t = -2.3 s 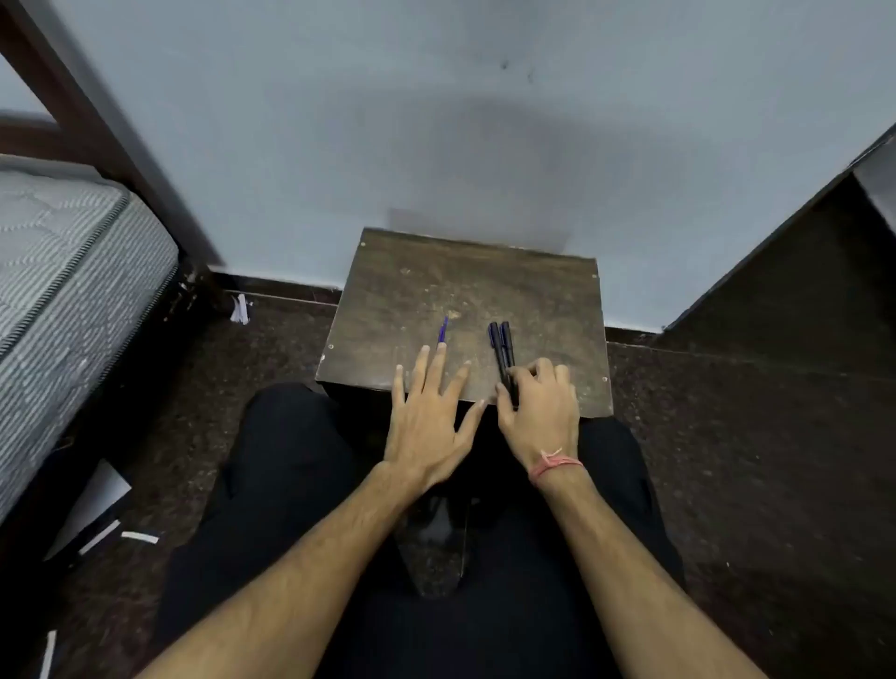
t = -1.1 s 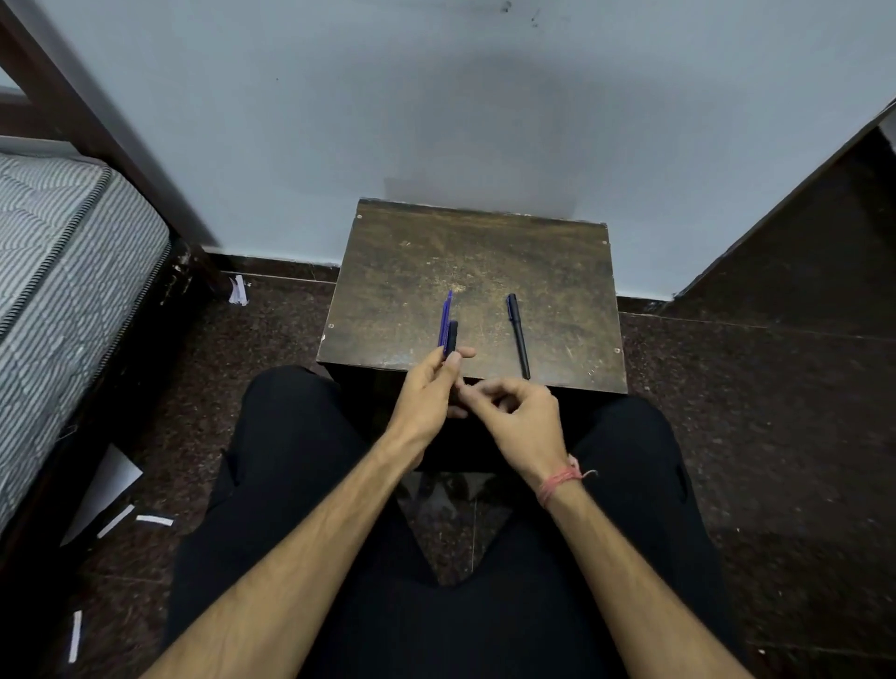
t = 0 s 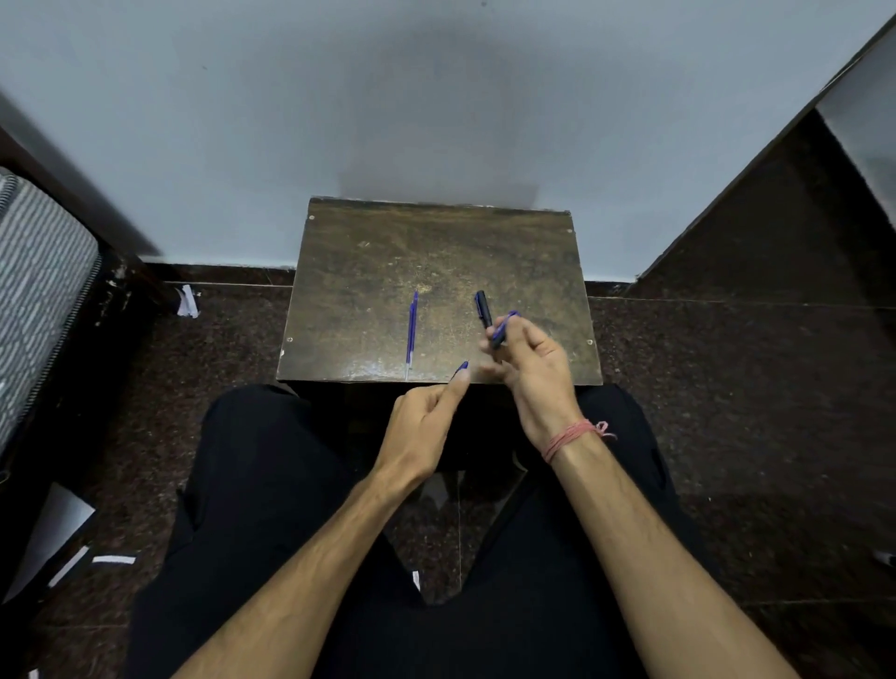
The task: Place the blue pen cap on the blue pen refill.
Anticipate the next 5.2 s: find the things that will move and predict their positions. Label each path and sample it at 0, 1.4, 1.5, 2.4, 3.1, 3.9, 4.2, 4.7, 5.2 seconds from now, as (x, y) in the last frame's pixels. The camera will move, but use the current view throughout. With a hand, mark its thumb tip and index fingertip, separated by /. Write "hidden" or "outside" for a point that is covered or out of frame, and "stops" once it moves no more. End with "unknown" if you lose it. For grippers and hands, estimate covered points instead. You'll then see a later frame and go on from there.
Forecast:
black pen barrel: (442, 392) (476, 378) (480, 381) (482, 392) (474, 404) (476, 401) (473, 415) (462, 412) (463, 415)
black pen cap: (503, 330) (544, 308) stops
blue pen tip section: (462, 367) (492, 348) hidden hidden (485, 349) (489, 352) (497, 352) (504, 342) (548, 332)
left hand: (466, 368)/(446, 426) (476, 386)/(486, 383) (480, 392)/(494, 402) (480, 388)/(495, 409) (477, 382)/(497, 393) (478, 385)/(495, 396) stops
right hand: (507, 326)/(489, 330) (482, 347)/(472, 357) (487, 352)/(470, 355) (492, 345)/(476, 359) (477, 349)/(485, 326) (491, 356)/(494, 331) (488, 354)/(493, 335) (501, 349)/(501, 327) (536, 338)/(549, 336)

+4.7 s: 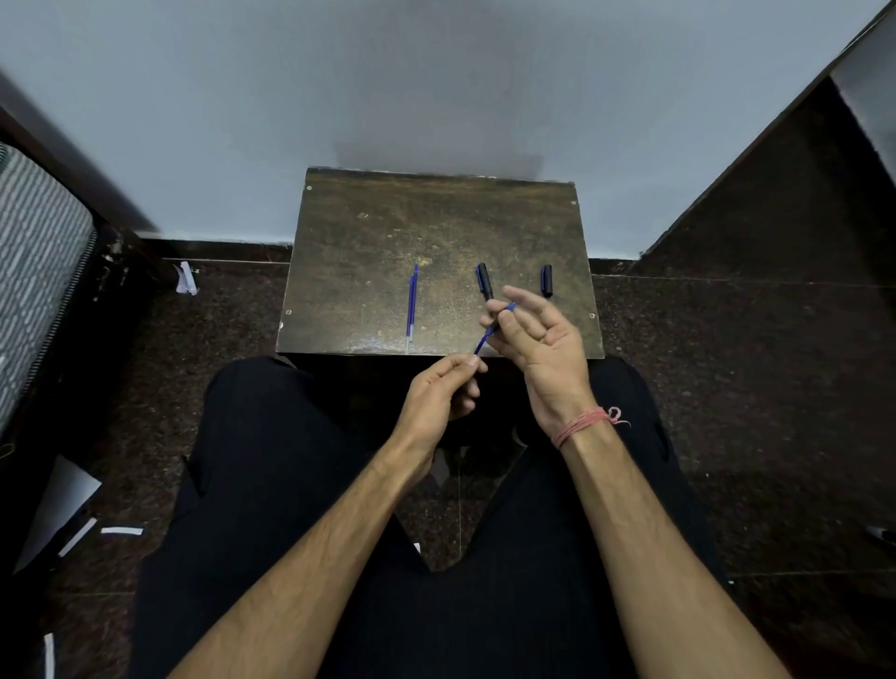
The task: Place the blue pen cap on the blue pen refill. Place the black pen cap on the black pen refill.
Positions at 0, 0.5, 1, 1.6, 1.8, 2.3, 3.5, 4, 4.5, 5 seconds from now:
black pen barrel: (462, 384) (463, 386) (462, 383) (471, 385) (467, 385) (465, 383) (409, 373) (405, 379) (405, 377) (419, 372)
blue pen tip section: (505, 312) (550, 304) (542, 307) stops
blue pen refill: (483, 340) (486, 339) (479, 333) (500, 329) (506, 322) (579, 297) (562, 307) stops
blue pen refill: (413, 301) (413, 301) (413, 301) (413, 301) (413, 301) (413, 301) (413, 301) (413, 295) (433, 297) (466, 299)
left hand: (474, 361)/(488, 369) (477, 360)/(492, 374) (472, 349)/(488, 368) (481, 358)/(498, 372) (474, 353)/(500, 366) (462, 366)/(492, 368) (403, 371)/(427, 361) (399, 377)/(422, 366) (400, 375)/(424, 364) (415, 366)/(439, 352)
right hand: (502, 320)/(503, 298) (538, 311)/(552, 309) (533, 315)/(559, 307) (498, 333)/(492, 334) (498, 338)/(492, 329) (572, 299)/(582, 298) (449, 357)/(421, 328) (439, 356)/(413, 320) (437, 356)/(429, 330) (455, 353)/(447, 338)

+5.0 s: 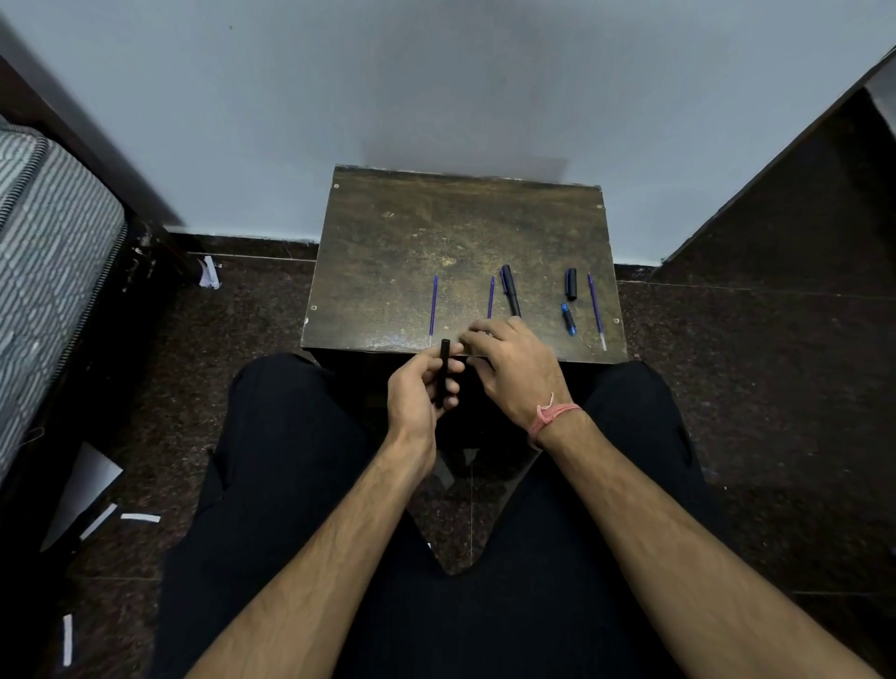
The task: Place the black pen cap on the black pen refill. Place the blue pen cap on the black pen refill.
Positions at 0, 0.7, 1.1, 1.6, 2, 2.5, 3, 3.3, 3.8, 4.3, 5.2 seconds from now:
black pen barrel: (442, 371) (443, 372) (443, 372) (460, 357) (472, 364) (479, 365) (482, 367) (484, 368) (483, 371) (488, 377) (490, 381)
blue pen tip section: (568, 319) (568, 319) (568, 319) (568, 319) (568, 319) (568, 319) (568, 319) (564, 322) (558, 326) (560, 309) (545, 315)
blue pen refill: (491, 300) (497, 308) (489, 309) (494, 323) (528, 304) (518, 293) (505, 329) (496, 330) (496, 327) (510, 335) (516, 347)
left hand: (438, 365)/(463, 352) (440, 364)/(464, 350) (439, 362)/(465, 350) (462, 356)/(465, 336) (482, 364)/(481, 339) (486, 365)/(486, 339) (488, 372)/(487, 347) (489, 366)/(489, 346) (488, 364)/(488, 344) (498, 371)/(497, 351) (496, 374)/(498, 356)
right hand: (478, 354)/(470, 339) (492, 357)/(475, 346) (497, 360)/(477, 347) (503, 358)/(504, 319) (513, 322)/(517, 300) (496, 333)/(504, 311) (496, 336)/(500, 330) (568, 308)/(566, 303) (566, 339)/(553, 334) (556, 317)/(555, 291) (543, 323)/(540, 297)

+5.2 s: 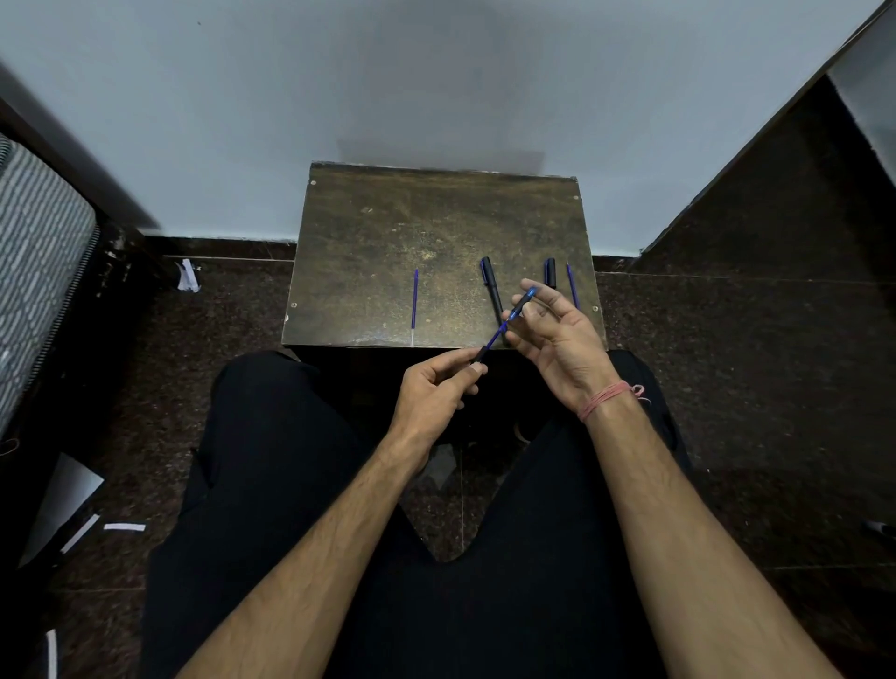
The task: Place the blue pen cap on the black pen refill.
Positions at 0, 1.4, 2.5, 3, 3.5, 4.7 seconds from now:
black pen barrel: (472, 371) (473, 360) (473, 359) (479, 352) (480, 355) (496, 350)
blue pen tip section: (522, 302) (493, 319) (492, 314) (493, 314) (498, 317) (511, 305)
left hand: (477, 364)/(479, 346) (475, 360)/(476, 341) (471, 356)/(476, 339) (475, 356)/(484, 344) (479, 362)/(478, 348) (488, 371)/(496, 368)
right hand: (523, 312)/(519, 287) (488, 331)/(482, 320) (484, 322)/(503, 320) (497, 311)/(488, 303) (490, 321)/(487, 314) (508, 304)/(497, 306)

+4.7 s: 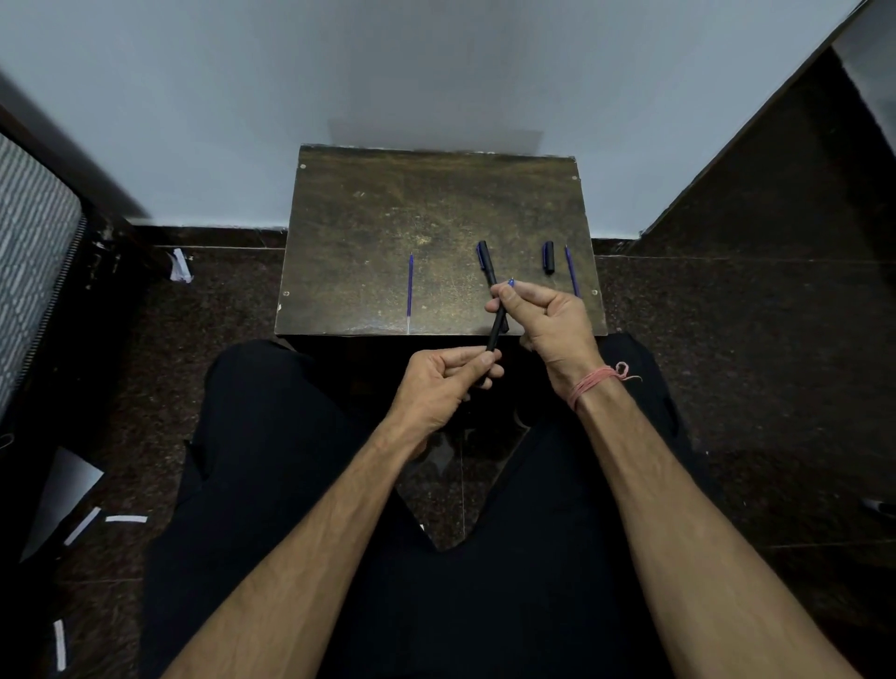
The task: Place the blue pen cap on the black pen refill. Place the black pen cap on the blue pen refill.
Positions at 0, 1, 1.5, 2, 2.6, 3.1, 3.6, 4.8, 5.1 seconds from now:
black pen barrel: (494, 336) (489, 339) (512, 361) (511, 373) (519, 388) (510, 341) (521, 282) (525, 311) (525, 311)
black pen barrel: (491, 277) (491, 277) (491, 277) (491, 277) (491, 277) (491, 277) (491, 277) (479, 314) (450, 356)
black pen cap: (547, 258) (530, 288) (550, 296) (526, 323) (526, 334) (517, 284) (510, 251) (508, 264) (508, 264)
black pen cap: (483, 255) (483, 255) (483, 255) (483, 255) (483, 255) (483, 255) (483, 255) (474, 282) (440, 317)
blue pen tip section: (508, 288) (502, 291) (531, 318) hidden hidden hidden hidden hidden hidden
left hand: (486, 357)/(494, 354) (485, 349)/(503, 352) (492, 369)/(508, 369) (492, 376)/(506, 379) (498, 392)/(513, 391) (489, 364)/(502, 358) (495, 366)/(499, 346) (451, 332)/(454, 325) (449, 337)/(463, 337)
right hand: (505, 288)/(494, 290) (527, 303)/(531, 297) (553, 290)/(552, 275) (535, 307)/(526, 299) (529, 314)/(519, 314) (493, 341)/(490, 328) (519, 292)/(522, 270) (485, 341)/(487, 347) (452, 397)/(466, 401)

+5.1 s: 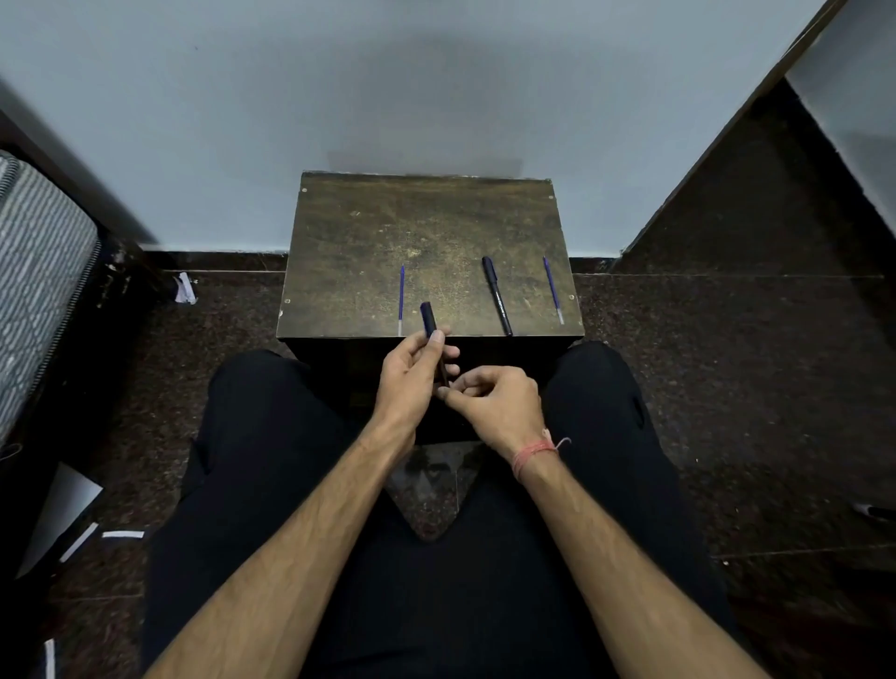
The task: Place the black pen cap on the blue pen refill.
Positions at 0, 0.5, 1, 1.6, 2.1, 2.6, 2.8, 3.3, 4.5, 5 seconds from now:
black pen barrel: (438, 356) (464, 366) (458, 369) (451, 353) (446, 348) (467, 360) (461, 356) (462, 378) (460, 353) (462, 360)
black pen cap: (428, 318) (488, 337) (512, 313) (466, 265) (465, 271) stops
left hand: (436, 335)/(450, 337) (473, 346)/(473, 388) (472, 342)/(444, 396) (448, 355)/(464, 378) (444, 352)/(465, 369) (477, 372)/(482, 368) (464, 362)/(468, 366) (466, 356)/(483, 362) (460, 346)/(476, 351) (465, 350)/(477, 358)
right hand: (439, 390)/(453, 394) (481, 340)/(475, 337) (515, 311)/(509, 302) (458, 269)/(469, 254) (457, 270)/(469, 262) (463, 331)/(470, 336) (468, 329)/(466, 336) (473, 308)/(464, 322) (472, 317)/(462, 303) (471, 311)/(469, 298)

